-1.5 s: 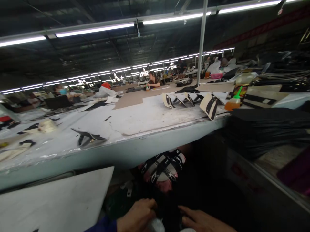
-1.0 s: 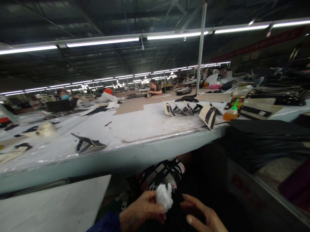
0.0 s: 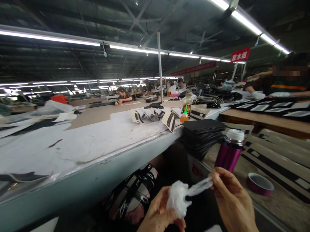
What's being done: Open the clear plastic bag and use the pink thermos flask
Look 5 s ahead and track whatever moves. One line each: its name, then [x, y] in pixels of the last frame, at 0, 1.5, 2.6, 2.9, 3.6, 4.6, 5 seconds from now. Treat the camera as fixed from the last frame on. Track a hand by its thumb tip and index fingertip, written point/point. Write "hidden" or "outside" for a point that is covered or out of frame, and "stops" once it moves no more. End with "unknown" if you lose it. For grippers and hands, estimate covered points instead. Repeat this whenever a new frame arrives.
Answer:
clear plastic bag: [179, 198] [176, 201] [184, 215] [171, 210] [173, 206] [172, 191] [166, 193]
left hand: [177, 212]/[179, 191] [166, 195]/[169, 183] [181, 216]/[181, 202] [171, 201]/[174, 199] [157, 190]/[162, 186] [147, 184]/[157, 172] unknown
right hand: [214, 174]/[215, 170] [189, 193]/[186, 182] [205, 189]/[207, 177] [184, 204]/[187, 182] [185, 202]/[184, 185] [196, 185]/[195, 179] [179, 197]/[181, 187]

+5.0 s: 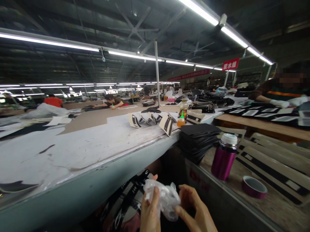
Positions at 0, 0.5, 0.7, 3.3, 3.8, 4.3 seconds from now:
clear plastic bag: [165, 198] [165, 201] [165, 201] [199, 223] [177, 220] [202, 230]
right hand: [178, 202]/[180, 191] [190, 189]/[193, 181] [185, 197]/[191, 179] [183, 182]/[183, 166] outside/[194, 198] [208, 201]/[203, 187]

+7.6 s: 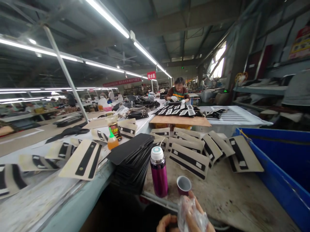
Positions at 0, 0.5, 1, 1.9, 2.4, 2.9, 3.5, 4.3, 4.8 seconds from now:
clear plastic bag: hidden hidden [229, 217] [208, 201] [204, 200] [204, 201] [206, 202] [202, 200] [199, 198]
pink thermos flask: [159, 173] [159, 173] [163, 187] [161, 196] [161, 196] [161, 196] [159, 189] [158, 186] [156, 186]

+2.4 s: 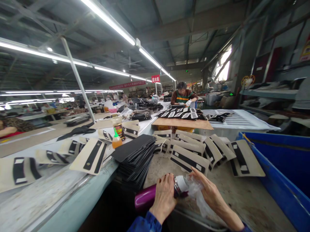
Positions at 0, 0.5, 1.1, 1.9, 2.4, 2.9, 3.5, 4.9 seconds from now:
clear plastic bag: [200, 197] [200, 198] [201, 199] [198, 197] [196, 196] [194, 193] [194, 191] hidden
pink thermos flask: [160, 193] [161, 193] [159, 186] [158, 183] [158, 181] [159, 179] [160, 177] [161, 167]
left hand: [176, 195]/[173, 176] [173, 198]/[173, 177] [167, 189]/[171, 175] [167, 189]/[170, 174] [168, 189]/[169, 173] [167, 189]/[168, 173] [167, 184]/[167, 170] [164, 166]/[155, 152]
right hand: [205, 189]/[193, 169] [203, 188]/[187, 169] [193, 182]/[184, 165] [195, 187]/[184, 167] [191, 183]/[184, 166] [190, 183]/[184, 166] [188, 179]/[185, 162] unknown

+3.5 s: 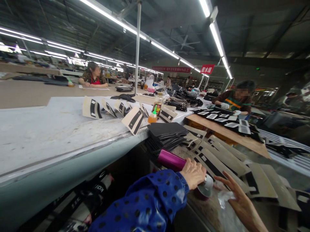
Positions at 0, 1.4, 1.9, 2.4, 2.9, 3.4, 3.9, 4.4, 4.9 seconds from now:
clear plastic bag: [226, 205] hidden [254, 215] [224, 216] outside outside outside outside outside
pink thermos flask: [183, 168] [191, 161] [186, 160] stops
left hand: [197, 179]/[201, 168] [207, 163]/[199, 145] [201, 162]/[188, 141] [206, 205]/[206, 196] [198, 220]/[198, 215] [150, 228]/outside outside outside/[140, 224] outside/[130, 220]

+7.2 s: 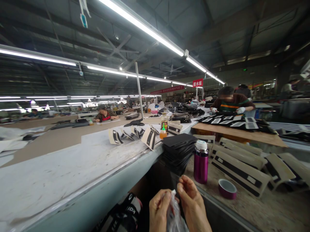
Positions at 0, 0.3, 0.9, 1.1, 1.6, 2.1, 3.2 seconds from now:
left hand: [169, 191]/[174, 198] [169, 191]/[173, 199] [165, 189]/[168, 192] [165, 188]/[168, 190] [164, 193]/[168, 196] [163, 201]/[169, 187] [158, 204]/[160, 196]
right hand: [179, 185]/[181, 178] [175, 193]/[177, 178] [182, 188]/[185, 175] [173, 201]/[180, 174] [170, 201]/[174, 179] [176, 192]/[175, 182] [175, 194]/[179, 182]

